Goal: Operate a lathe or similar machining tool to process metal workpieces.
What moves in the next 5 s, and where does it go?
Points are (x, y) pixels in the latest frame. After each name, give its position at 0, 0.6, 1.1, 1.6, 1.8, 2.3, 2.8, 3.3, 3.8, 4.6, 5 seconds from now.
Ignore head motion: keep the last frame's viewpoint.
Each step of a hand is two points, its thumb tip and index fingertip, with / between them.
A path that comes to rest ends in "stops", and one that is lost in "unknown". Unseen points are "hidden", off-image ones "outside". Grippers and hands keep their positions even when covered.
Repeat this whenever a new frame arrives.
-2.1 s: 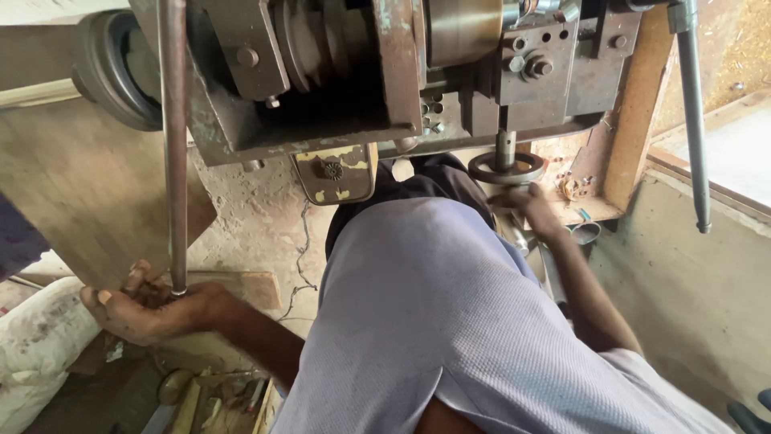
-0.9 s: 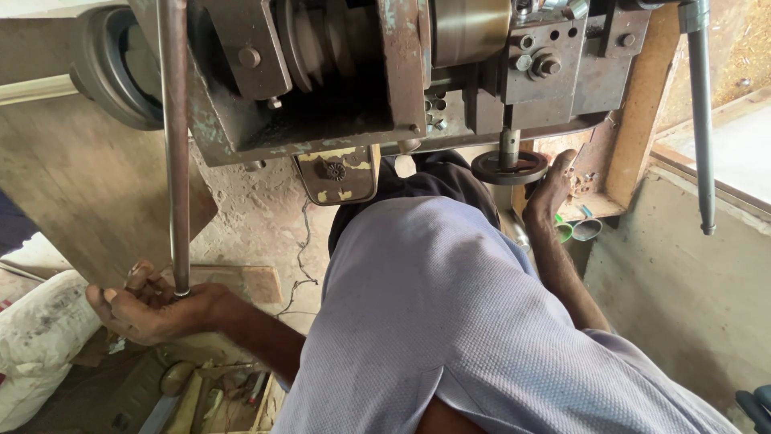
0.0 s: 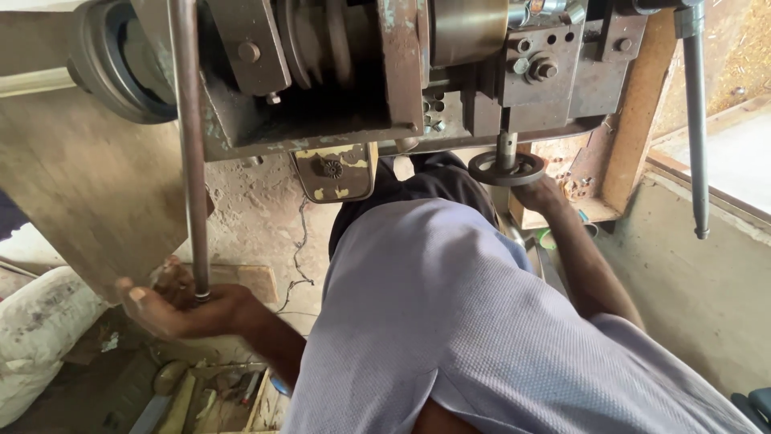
long steel lever: (193, 151) (178, 146) (182, 146) (179, 146) (185, 146) (177, 146) (177, 144) (176, 142) (178, 146) (179, 147) (192, 151)
left hand: (173, 276)/(133, 295) (135, 295)/(125, 273) (113, 296)/(95, 275) (128, 303)/(102, 282) (146, 288)/(107, 291) (112, 301)/(98, 274) (153, 270)/(91, 294) (131, 306)/(95, 291) (170, 266)/(109, 296) (144, 283)/(99, 289) (184, 273)/(134, 297)
right hand: (502, 178)/(485, 169) (485, 174)/(484, 166) (575, 166)/(532, 165) (576, 158)/(526, 163) (492, 173)/(490, 176) (478, 189)/(474, 193) (479, 190)/(472, 194) (515, 174)/(498, 190) (570, 164)/(528, 167) (524, 172)/(513, 177) (498, 174)/(489, 162)

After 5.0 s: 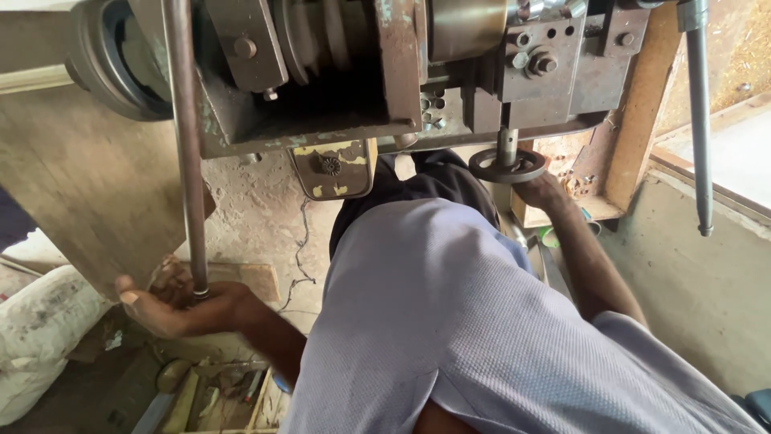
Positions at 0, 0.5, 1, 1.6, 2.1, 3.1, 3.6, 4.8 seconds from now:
long steel lever: (189, 151) (176, 147) (175, 145) (176, 147) (175, 145) (187, 141) (181, 144) (223, 183)
dark metal handwheel: (507, 165) (507, 168) (506, 171) (508, 168) (507, 168) (506, 166) (502, 167) (488, 221)
left hand: (182, 273)/(133, 298) (144, 285)/(104, 300) (113, 297)/(101, 274) (115, 297)/(98, 275) (147, 277)/(111, 290) (171, 284)/(130, 302) (149, 287)/(126, 284) (252, 266)/(230, 246)
right hand: (498, 172)/(489, 160) (521, 171)/(516, 168) (565, 164)/(525, 165) (575, 157)/(525, 167) (532, 177)/(524, 183) (473, 171)/(479, 172) (503, 170)/(501, 162) (576, 68)/(572, 62)

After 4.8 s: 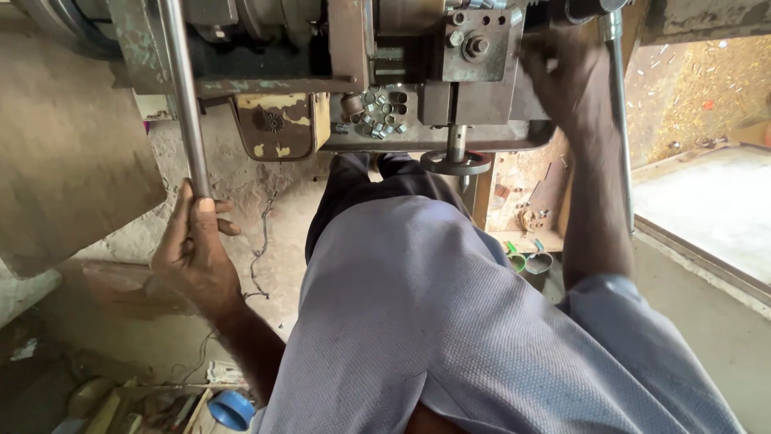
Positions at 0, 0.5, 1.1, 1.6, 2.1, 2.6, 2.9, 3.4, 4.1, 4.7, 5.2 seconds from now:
long steel lever: (187, 108) (190, 122) (190, 122) (190, 109) (192, 115) (196, 116) (197, 119) (198, 122) (198, 126) (200, 131) (200, 134)
small metal ring: hidden hidden hidden (488, 78) (457, 89) (434, 84) (439, 92) (430, 100) (410, 106) (381, 119) (384, 118)

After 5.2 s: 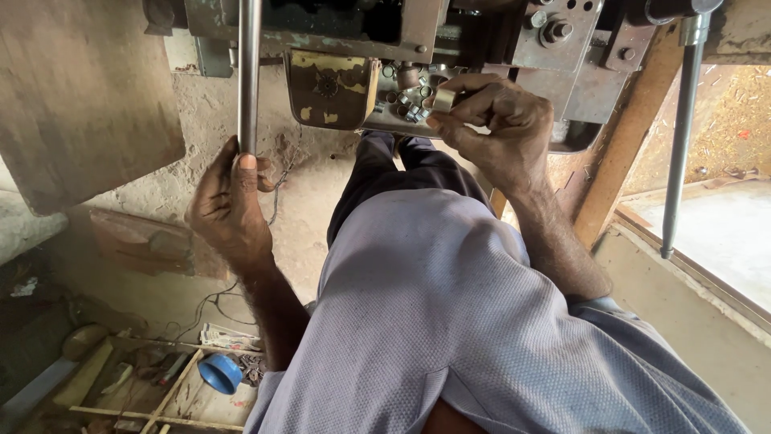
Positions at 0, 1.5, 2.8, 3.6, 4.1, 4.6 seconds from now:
long steel lever: (248, 87) (244, 93) (243, 81) (244, 59) (239, 0) (245, 1)
small metal ring: (443, 100) (476, 91) (454, 119) (434, 145) hidden hidden
right hand: (437, 121)/(452, 118) (465, 101)/(589, 17) (449, 135)/(465, 118) (425, 153)/(425, 125) (613, 56)/(625, 35) (577, 46)/outside

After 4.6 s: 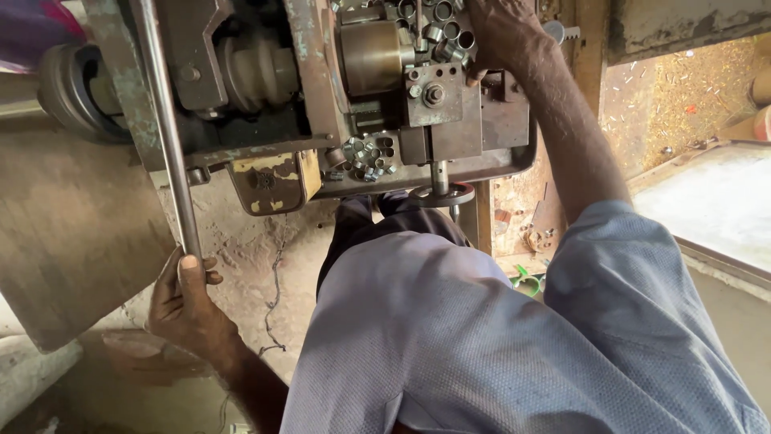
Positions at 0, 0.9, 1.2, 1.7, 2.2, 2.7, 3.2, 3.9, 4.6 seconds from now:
long steel lever: (169, 133) (178, 147) (182, 147) (180, 157) (176, 161) (179, 167) (180, 179) (188, 181) (166, 185)
left hand: (187, 258)/(183, 248) (193, 257)/(186, 248) (196, 257)/(188, 248) (194, 257)/(186, 248) (191, 260)/(182, 253) (190, 261)/(182, 256) (190, 260)/(182, 252) (214, 268)/(209, 248) (199, 274)/(193, 253)
right hand: (469, 81)/outside (446, 34)/(444, 4) (441, 45)/(440, 13) (445, 19)/(442, 18) (434, 25)/(426, 25) (480, 41)/(479, 32) (372, 164)/(361, 144) (354, 103)/(355, 84) (357, 132)/(349, 111)

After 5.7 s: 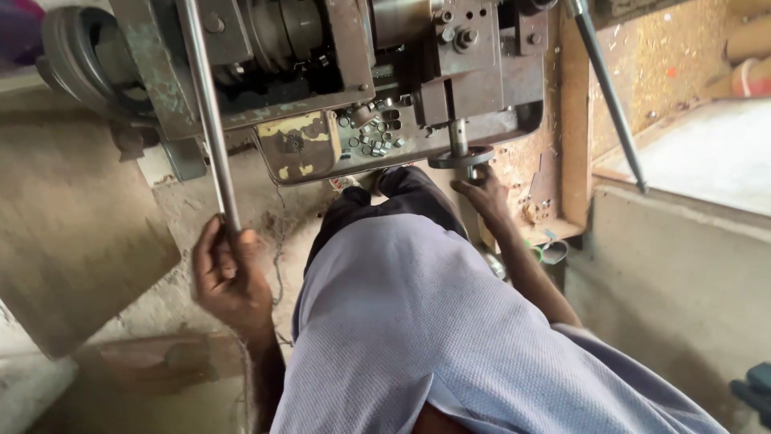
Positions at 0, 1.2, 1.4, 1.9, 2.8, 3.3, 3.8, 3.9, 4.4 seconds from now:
long steel lever: (211, 124) (203, 168) (204, 186) (205, 197) (168, 125) (148, 130) (155, 130) (156, 128) (165, 128)
dark metal handwheel: (460, 158) (472, 150) (466, 147) (468, 150) (469, 162) (474, 165) (479, 158) stops
left hand: (248, 234)/(223, 223) (138, 281)/(120, 270) (147, 283)/(123, 274) (159, 284)/(133, 277) (149, 284)/(105, 273) (70, 307)/(55, 279) (82, 313)/(74, 285) (92, 313)/(69, 282) (88, 305)/(81, 279)
right hand: (457, 182)/(473, 168) (450, 167)/(444, 159) (444, 167)/(431, 155) (446, 163)/(437, 155) (445, 180)/(435, 172) (443, 182)/(439, 177) (491, 177)/(482, 181) (471, 175)/(471, 177) (499, 175)/(492, 172)

